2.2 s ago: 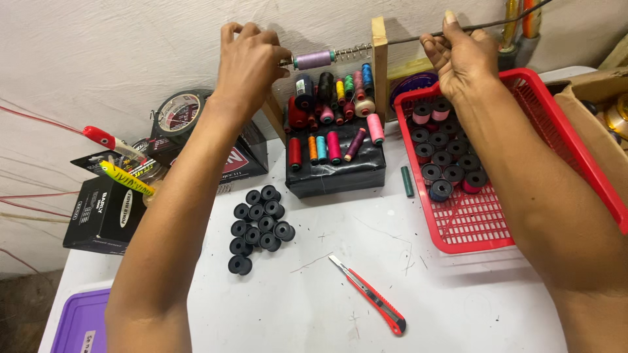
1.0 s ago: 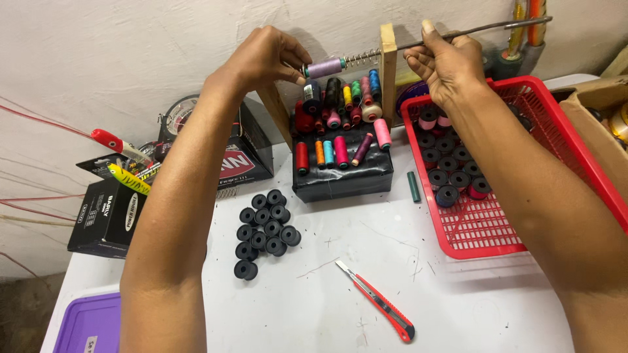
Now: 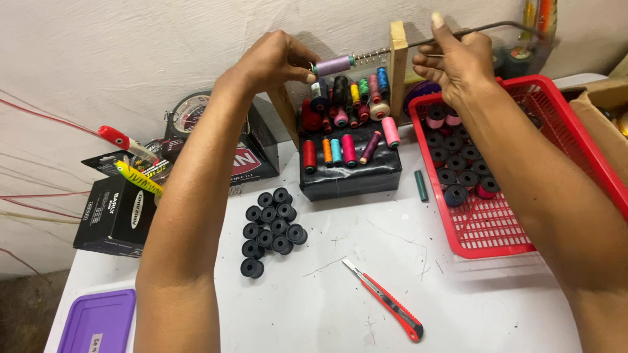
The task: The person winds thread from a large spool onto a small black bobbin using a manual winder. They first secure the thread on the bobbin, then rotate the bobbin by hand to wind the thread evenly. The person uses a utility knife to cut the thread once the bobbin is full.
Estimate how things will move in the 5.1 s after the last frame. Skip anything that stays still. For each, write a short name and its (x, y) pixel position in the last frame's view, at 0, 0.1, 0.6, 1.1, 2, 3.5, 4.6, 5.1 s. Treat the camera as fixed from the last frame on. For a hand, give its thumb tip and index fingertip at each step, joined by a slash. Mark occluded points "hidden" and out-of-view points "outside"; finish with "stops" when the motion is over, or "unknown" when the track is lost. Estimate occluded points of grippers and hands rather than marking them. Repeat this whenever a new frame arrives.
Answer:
bent metal rod: (422, 42) (421, 42) (423, 42) (421, 43) (423, 41) (411, 45) (407, 46) (404, 49)
left hand: (312, 82)/(322, 66) (311, 83)/(321, 66) (313, 84)/(321, 69) (311, 84)/(322, 68) (311, 82)/(322, 69) (282, 22)/(295, 16) (246, 82)/(256, 71) (235, 91)/(244, 78)
right hand: (433, 17)/(430, 43) (442, 20)/(439, 34) (489, 58)/(519, 55) (522, 34)/(523, 28) outside/(516, 8) outside (468, 54)/(459, 35) (481, 75)/(462, 42)

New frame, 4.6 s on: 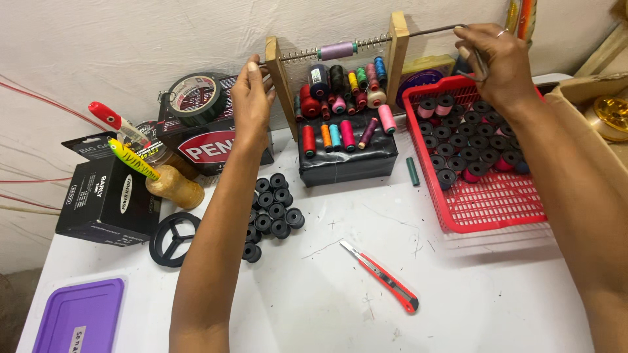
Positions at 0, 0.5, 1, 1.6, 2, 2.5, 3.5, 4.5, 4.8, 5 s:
bent metal rod: (412, 34) (411, 36) (394, 51) stops
small black bobbin: (251, 253) (251, 253) (251, 253) (252, 246) (264, 257) (391, 203) (358, 195) (336, 180) (337, 177) (344, 175)
left hand: (250, 65)/(257, 55) (241, 71)/(246, 62) (259, 203)/(265, 188) (263, 256)/(240, 236) (274, 266)/(261, 245) (391, 224)/(385, 190) (358, 204)/(353, 179) (337, 186)/(336, 166) (338, 182)/(336, 162) (348, 185)/(338, 157)
right hand: (462, 48)/(455, 29) (472, 68)/(457, 36) (490, 126)/(480, 104) (485, 224)/(458, 167) (461, 232)/(430, 178) (402, 209)/(388, 179) (397, 187)/(380, 160) (341, 104)/(341, 107) (352, 121)/(351, 123) (366, 132)/(364, 133)

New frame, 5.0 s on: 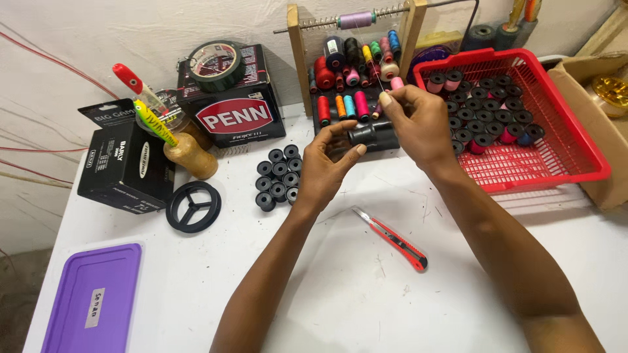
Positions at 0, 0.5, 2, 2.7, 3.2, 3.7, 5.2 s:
small black bobbin: (362, 136) (383, 126) (345, 118) (360, 124) (363, 125) (368, 126) (370, 127)
left hand: (366, 146)/(356, 121) (385, 134)/(376, 114) (343, 119)/(332, 109) (357, 130)/(345, 117) (359, 126)/(351, 115) (361, 124)/(357, 117) (360, 121)/(359, 124)
right hand: (383, 97)/(380, 99) (388, 142)/(384, 146) (365, 146)/(374, 140) (378, 114)/(379, 118) (367, 144)/(367, 145) (374, 141)/(373, 138) (371, 146)/(369, 139)

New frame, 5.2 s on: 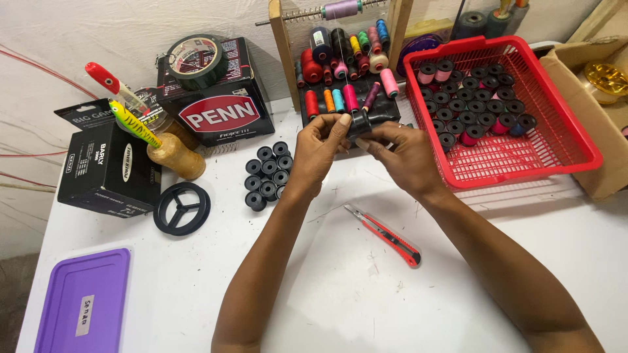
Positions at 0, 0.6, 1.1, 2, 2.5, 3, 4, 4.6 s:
small black bobbin: (358, 123) (368, 131) (368, 137) (359, 138) (359, 141) (356, 142) (365, 143) (358, 132)
left hand: (348, 117)/(348, 120) (357, 123)/(363, 138) (357, 123)/(362, 149) (335, 130)/(364, 125) (337, 125)/(367, 123) (330, 116)/(365, 132) (350, 129)/(363, 134) (342, 124)/(353, 126)
right hand: (360, 143)/(358, 135) (367, 147)/(371, 112) (366, 149)/(366, 115) (359, 147)/(368, 116) (362, 154)/(368, 117) (373, 140)/(364, 123) (375, 145)/(367, 121) (368, 148)/(385, 108)

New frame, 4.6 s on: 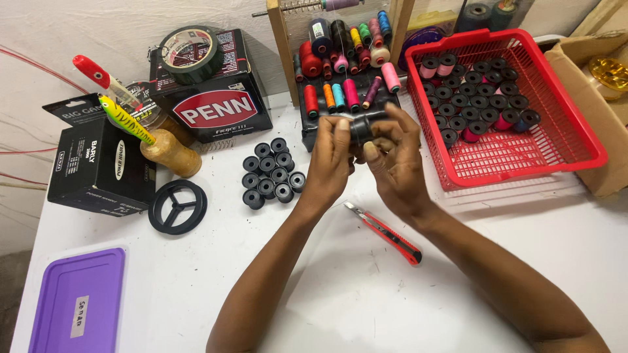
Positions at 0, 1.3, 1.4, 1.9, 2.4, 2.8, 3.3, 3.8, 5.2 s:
small black bobbin: (359, 129) (361, 128) (361, 128) (368, 136) (360, 140) (365, 137) (360, 140) (367, 146) (378, 134)
left hand: (343, 121)/(354, 123) (341, 123)/(354, 122) (340, 123)/(355, 124) (346, 122)/(368, 140) (335, 119)/(368, 148) (343, 120)/(364, 153) (342, 120)/(360, 162) (346, 125)/(371, 153) (364, 142)/(361, 139)
right hand: (370, 146)/(388, 104) (366, 143)/(363, 148) (365, 143)/(364, 147) (367, 148)/(387, 117) (373, 149)/(369, 133) (367, 149)/(370, 130) (351, 162)/(365, 133) (353, 157)/(374, 146) (378, 148)/(398, 122)

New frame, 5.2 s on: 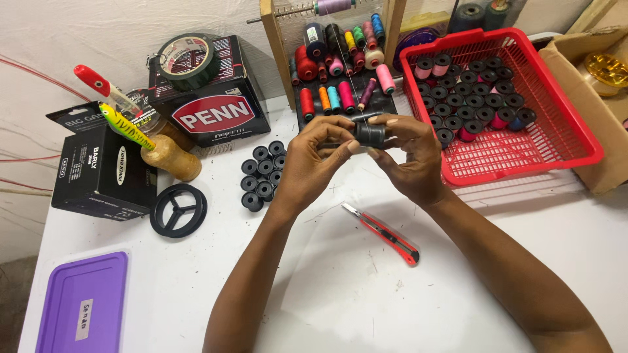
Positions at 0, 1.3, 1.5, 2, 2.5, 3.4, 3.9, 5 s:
small black bobbin: (370, 134) (364, 135) (358, 158) (363, 171) (366, 174) (367, 178) stops
left hand: (356, 143)/(354, 140) (356, 150)/(351, 149) (349, 167)/(345, 167) (355, 180)/(352, 177) (363, 187)/(358, 185) (361, 186)/(357, 182) (357, 183)/(355, 181) (361, 188)/(357, 186)
right hand: (370, 149)/(390, 122) (368, 147)/(369, 124) (371, 150)/(364, 140) (373, 173)/(372, 159) (379, 172)/(370, 162) (376, 180)/(368, 163) (373, 182)/(373, 167) (382, 178)/(374, 168)

